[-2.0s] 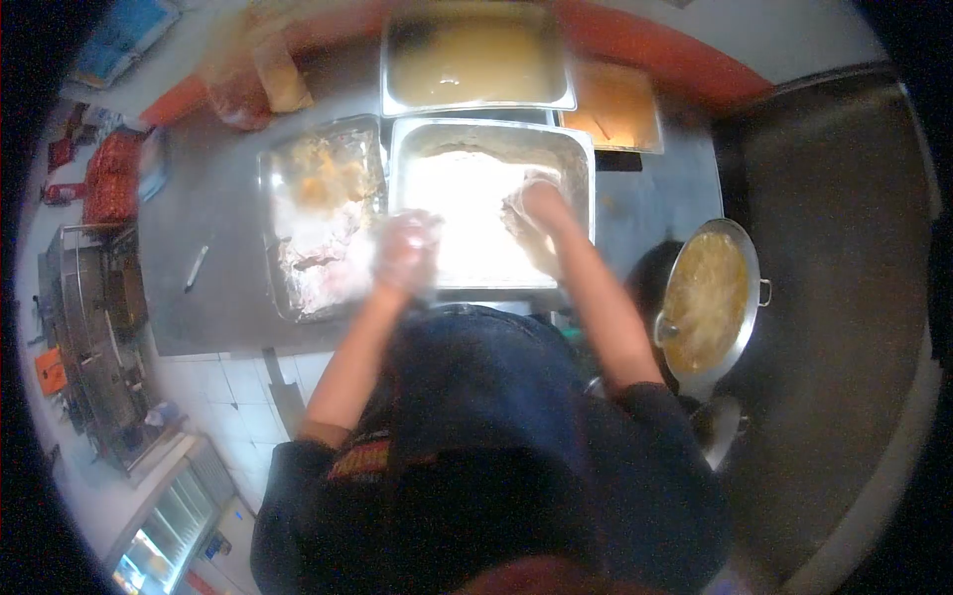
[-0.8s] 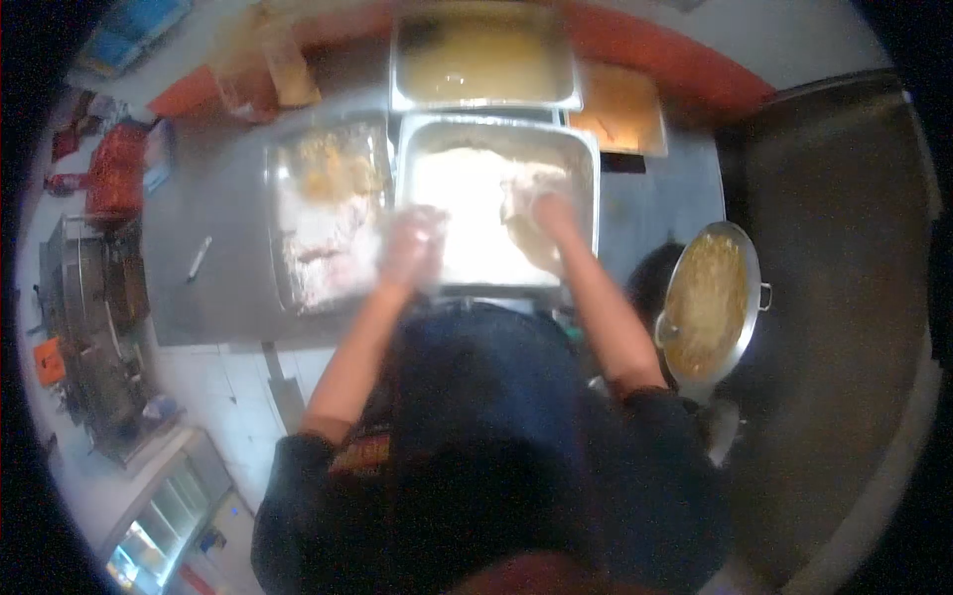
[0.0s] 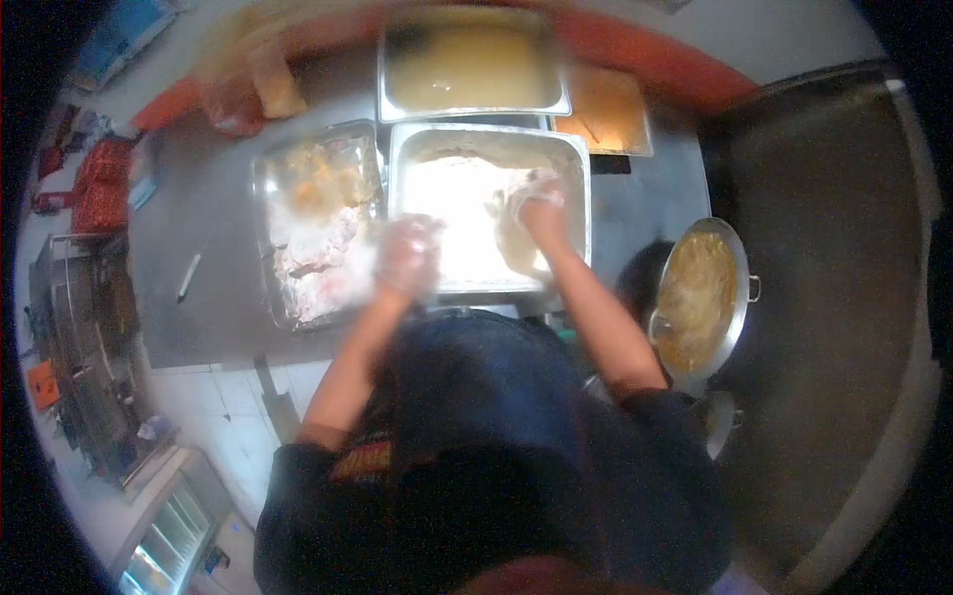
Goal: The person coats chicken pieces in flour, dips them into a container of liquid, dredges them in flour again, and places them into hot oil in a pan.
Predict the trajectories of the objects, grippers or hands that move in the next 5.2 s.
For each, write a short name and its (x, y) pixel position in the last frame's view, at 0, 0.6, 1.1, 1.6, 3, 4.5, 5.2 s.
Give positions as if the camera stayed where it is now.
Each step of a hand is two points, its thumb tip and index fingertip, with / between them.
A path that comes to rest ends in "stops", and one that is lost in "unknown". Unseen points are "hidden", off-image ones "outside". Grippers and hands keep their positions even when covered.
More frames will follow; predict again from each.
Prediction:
flour-coated chicken piece: (527, 187) (508, 212) (710, 206) (711, 332) hidden hidden hidden
handful of raw chicken pieces: hidden hidden hidden hidden (311, 236) (308, 194) (319, 201)
left hand: (443, 240)/(442, 227) (438, 247)/(436, 232) (457, 250)/(456, 238) (433, 254)/(436, 229) (291, 255)/(279, 244) (304, 234)/(293, 241) (274, 206)/(267, 202)
right hand: (509, 191)/(523, 188) (520, 195)/(519, 186) (742, 221)/(739, 211) (714, 328)/(713, 328) (337, 232)/(343, 227) (315, 210)/(319, 201) (322, 197)/(332, 193)

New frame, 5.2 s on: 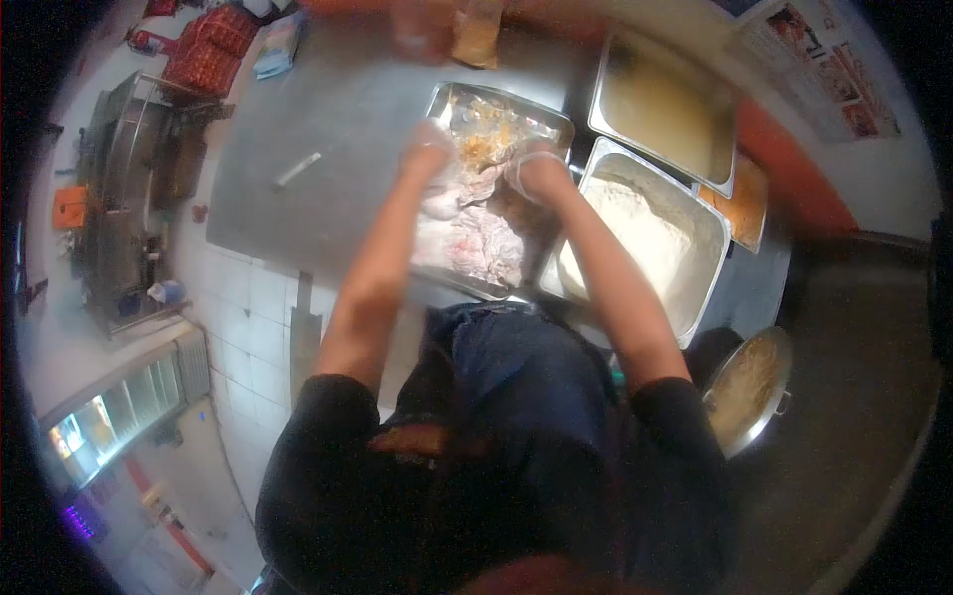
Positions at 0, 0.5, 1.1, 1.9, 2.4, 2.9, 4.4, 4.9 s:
handful of raw chicken pieces: (503, 167) (515, 163) (514, 153) (654, 125) (645, 135) (707, 75) (636, 225) (649, 241)
handful of raw chicken pieces: hidden (466, 164) (458, 160) (644, 110) (637, 126) (710, 64) (591, 235) (591, 235)
left hand: (442, 146)/(433, 137) (479, 189)/(480, 185) (469, 177)/(464, 153) (661, 115)/(663, 111) (666, 112)/(662, 108) (735, 80)/(744, 73) (504, 198)/(509, 171) (437, 256)/(422, 234)
right hand: (510, 165)/(517, 165) (531, 161)/(534, 160) (538, 152)/(541, 151) (694, 132)/(693, 128) (683, 132)/(685, 129) (779, 92)/(774, 89) (638, 239)/(640, 221) (491, 250)/(496, 239)

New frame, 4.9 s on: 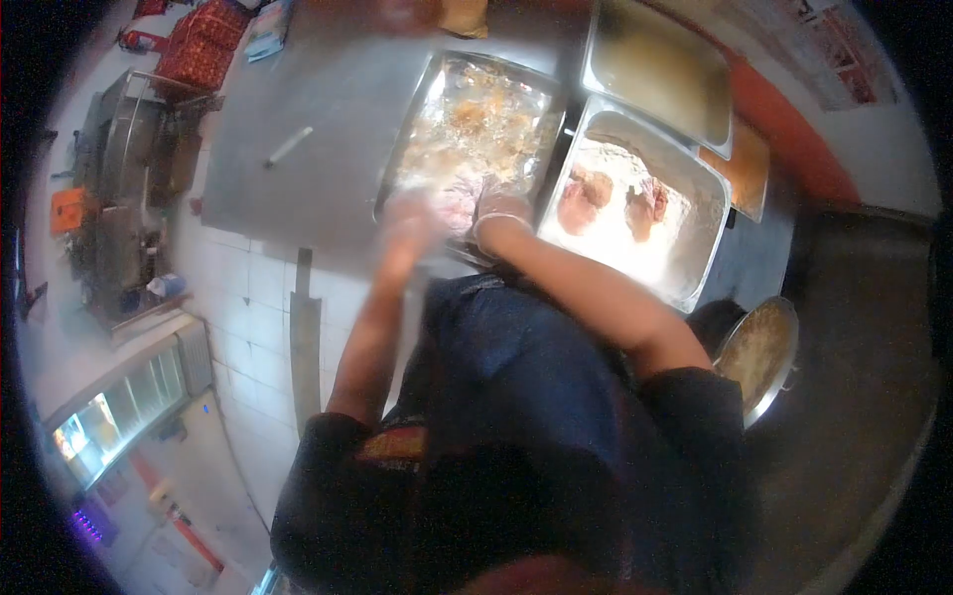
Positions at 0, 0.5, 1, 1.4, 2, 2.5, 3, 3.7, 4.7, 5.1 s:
raw chicken piece: (488, 196) (507, 146) (505, 139) (513, 149) (591, 94) (665, 90) (663, 90) (699, 113) hidden hidden
raw chicken piece: hidden (429, 184) (435, 182) (435, 171) (506, 82) (625, 79) (630, 79) (642, 81) (614, 225) (614, 225)
raw chicken piece: hidden hidden hidden hidden hidden hidden hidden hidden (489, 187) (482, 155)
left hand: (440, 218)/(425, 197) (419, 197)/(408, 185) (429, 194)/(418, 187) (449, 173)/(429, 166) (523, 91)/(509, 90) (657, 84)/(642, 72) (658, 81)/(646, 71) (669, 100)/(665, 90) (470, 217)/(461, 213) (462, 196)/(446, 189)
right hand: (493, 212)/(497, 201) (503, 161)/(503, 153) (502, 144)/(515, 146) (508, 157)/(519, 157) (608, 96)/(604, 86) (663, 86)/(673, 91) (658, 89)/(669, 89) (716, 125)/(725, 120) (473, 192)/(477, 179) (493, 165)/(499, 158)

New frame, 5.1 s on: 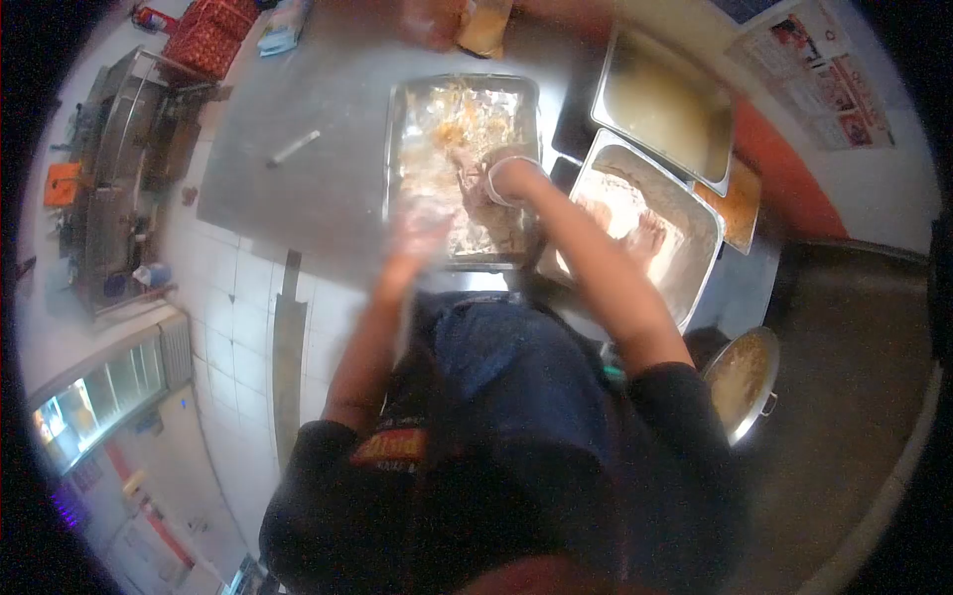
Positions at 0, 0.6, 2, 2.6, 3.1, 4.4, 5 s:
raw chicken piece: (474, 176) (483, 172) (676, 133) (695, 126) (686, 127) hidden hidden
raw chicken piece: (438, 217) (426, 192) (650, 110) (675, 102) (664, 102) (643, 98) (632, 89)
left hand: (449, 218)/(434, 209) (438, 200)/(420, 180) (653, 102)/(649, 100) (681, 105)/(671, 93) (676, 108)/(663, 100) (651, 100)/(644, 97) (644, 99)/(633, 93)
right hand: (484, 187)/(490, 179) (487, 178)/(494, 175) (679, 124)/(683, 129) (708, 116)/(710, 118) (697, 116)/(700, 120) (646, 143)/(647, 144) (645, 142)/(645, 139)

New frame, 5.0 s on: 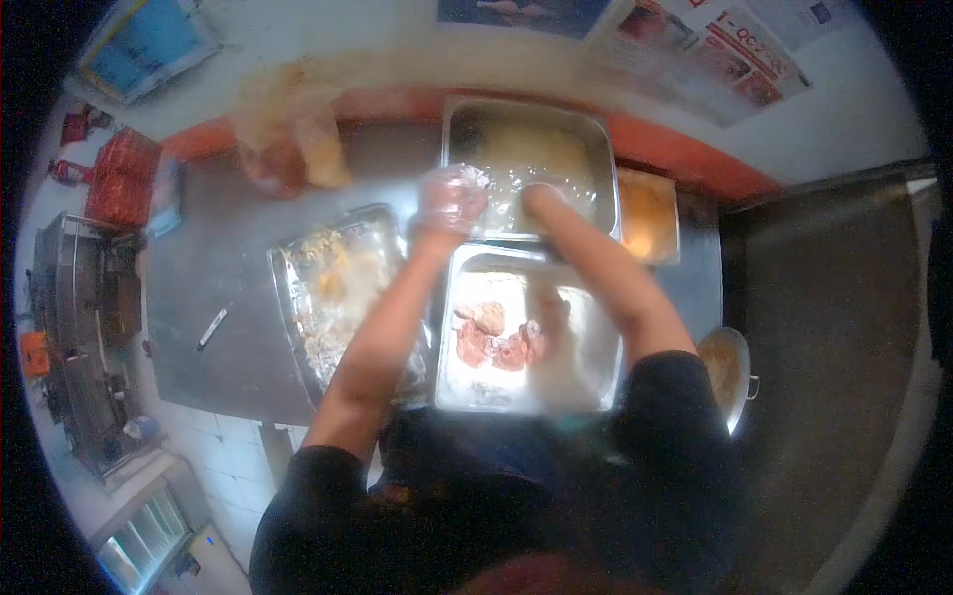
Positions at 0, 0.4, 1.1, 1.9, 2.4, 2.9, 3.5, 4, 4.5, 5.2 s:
raw chicken piece: hidden hidden (561, 188) (565, 205) (564, 207) (585, 253) (558, 309) hidden hidden (550, 315)
raw chicken piece: (471, 190) (469, 192) (466, 193) (467, 199) (467, 201) (526, 239) (506, 327) hidden hidden (525, 340)
left hand: (487, 197)/(474, 194) (483, 195)/(473, 194) (491, 199)/(478, 190) (493, 204)/(479, 194) (490, 203)/(476, 193) (526, 240)/(520, 234) (516, 334)/(503, 325) (526, 314)/(519, 301) (529, 294)/(532, 289) (594, 342)/(595, 339)
right hand: (526, 208)/(526, 203) (540, 189)/(542, 188) (560, 195)/(560, 196) (565, 209)/(563, 210) (567, 196)/(567, 208) (594, 270)/(587, 266) (549, 338)/(554, 311) (549, 320)/(569, 288) (556, 317)/(592, 279) (562, 290)/(591, 256)

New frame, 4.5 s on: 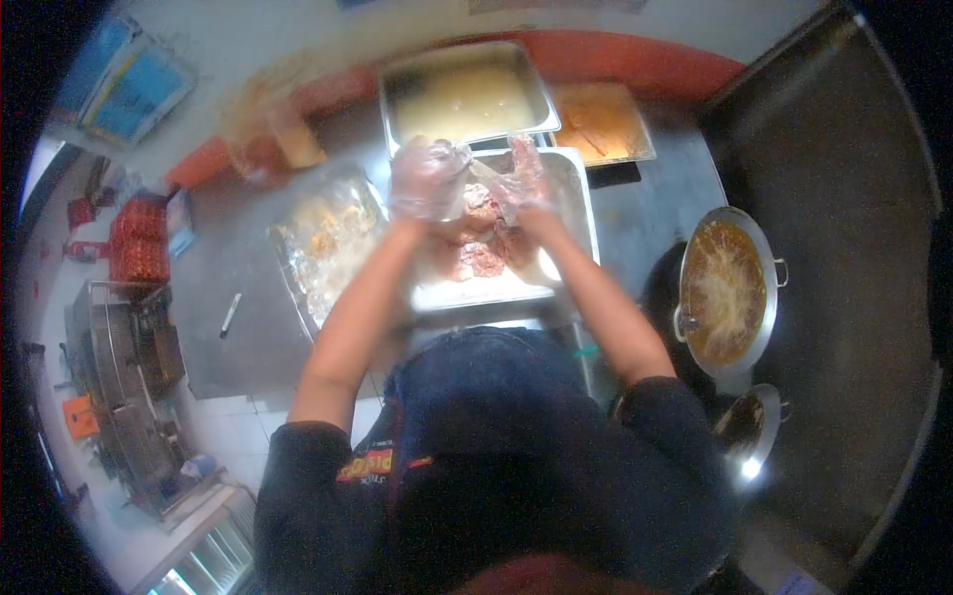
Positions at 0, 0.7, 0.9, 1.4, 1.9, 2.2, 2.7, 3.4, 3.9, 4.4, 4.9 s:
left hand: (457, 166)/(456, 159) (488, 153)/(487, 150) (483, 154)/(478, 152) (446, 199)/(450, 183) (454, 232)/(452, 219) (467, 210)/(467, 208) (456, 247)/(453, 238) (477, 241)/(486, 233) (477, 279)/(478, 280) (457, 248)/(467, 238) (479, 240)/(485, 235)
right hand: (496, 187)/(518, 144) (494, 161)/(509, 124) (496, 163)/(516, 124) (498, 189)/(523, 144) (530, 206)/(531, 200) (512, 189)/(513, 199) (522, 217)/(526, 222) (520, 227)/(512, 236) (501, 266)/(508, 273) (548, 225)/(535, 225) (510, 226)/(502, 237)

